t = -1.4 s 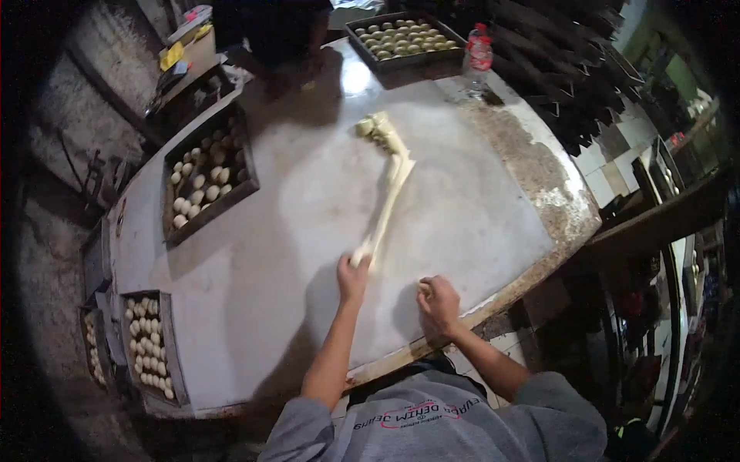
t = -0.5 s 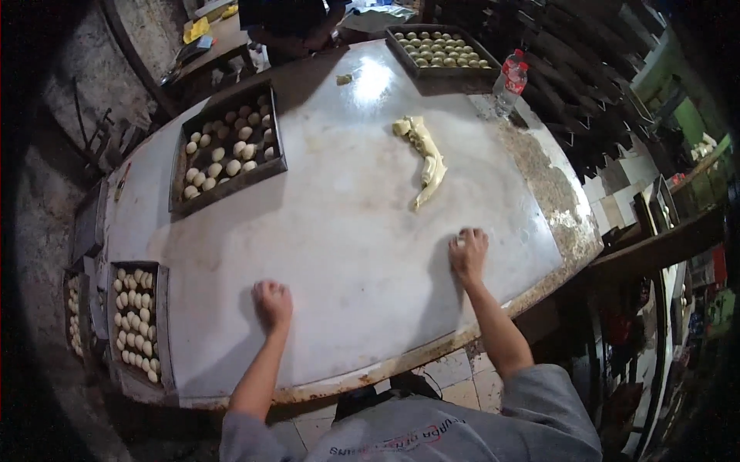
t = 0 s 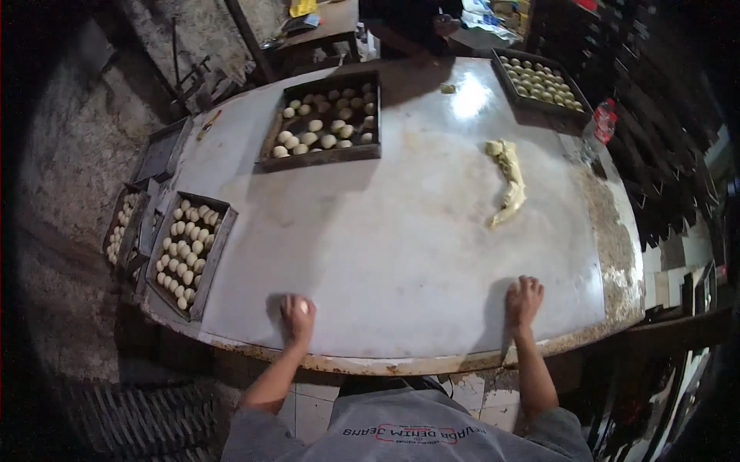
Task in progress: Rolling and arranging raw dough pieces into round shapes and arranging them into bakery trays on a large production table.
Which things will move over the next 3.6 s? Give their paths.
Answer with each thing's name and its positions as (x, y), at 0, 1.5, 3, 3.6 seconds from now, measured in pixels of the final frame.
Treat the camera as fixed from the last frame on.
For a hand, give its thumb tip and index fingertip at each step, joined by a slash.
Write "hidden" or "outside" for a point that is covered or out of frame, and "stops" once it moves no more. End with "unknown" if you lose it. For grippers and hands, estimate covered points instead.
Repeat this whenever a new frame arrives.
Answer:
long strip of dough: (512, 182) (512, 182) (513, 182) (417, 291)
left hand: (307, 301)/(304, 300) (250, 294)/(270, 289) (511, 195)/(501, 197) (385, 326)/(378, 324)
right hand: (517, 286)/(522, 279) outside (516, 205)/(517, 207) (396, 339)/(400, 325)

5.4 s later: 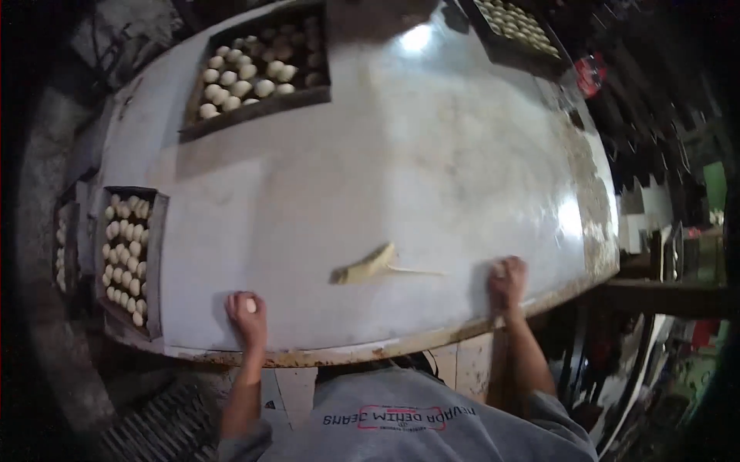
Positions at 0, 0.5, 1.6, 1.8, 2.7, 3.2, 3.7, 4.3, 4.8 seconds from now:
long strip of dough: (365, 267) (365, 267) (365, 267) (365, 267) (414, 254) (430, 221) (364, 302) (341, 275) (288, 301)
small dough ball: (251, 305) (219, 312) (295, 73) hidden hidden hidden hidden hidden hidden
small dough ball: (501, 271) (517, 247) (463, 211) (359, 109) hidden hidden hidden hidden hidden
small lump of dough: hidden hidden hidden hidden hidden hidden hidden (373, 4) (410, 14)
left hand: (240, 287)/(237, 289) (222, 300)/(218, 300) (297, 80)/(295, 69) (310, 90)/(302, 99) (298, 248)/(286, 236) (309, 265)/(303, 260) (362, 276)/(380, 263) (359, 274)/(362, 271) (276, 324)/(276, 306)
right hand: (494, 253)/(497, 250) (513, 239)/(517, 237) (475, 208)/(473, 195) (347, 109)/(370, 88) (421, 258)/(422, 237) (422, 223)/(426, 212) (361, 305)/(365, 282) (380, 271)/(371, 261) (390, 33)/(402, 23)

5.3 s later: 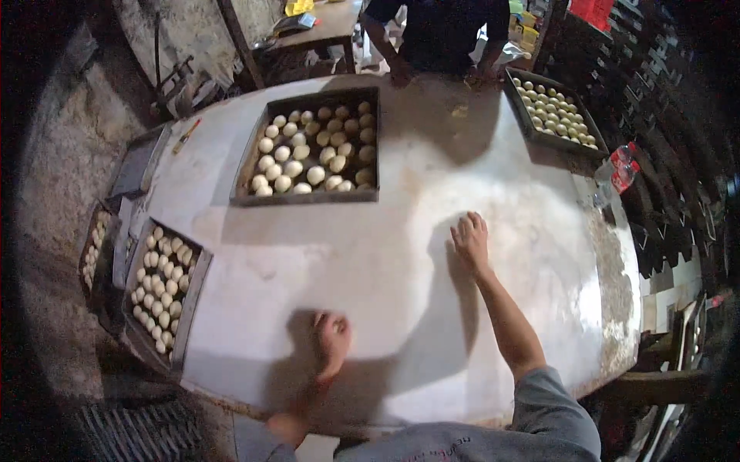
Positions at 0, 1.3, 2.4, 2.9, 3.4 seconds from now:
long strip of dough: (338, 327) (284, 323) hidden hidden hidden
left hand: (346, 322)/(343, 324) (311, 329)/(324, 310) (216, 422)/(236, 431) (134, 356)/(139, 351) (110, 289)/(116, 288)
right hand: (456, 229)/(462, 218) (486, 349)/(495, 341) (493, 345)/(498, 341) (214, 322)/(226, 306) (150, 321)/(153, 312)

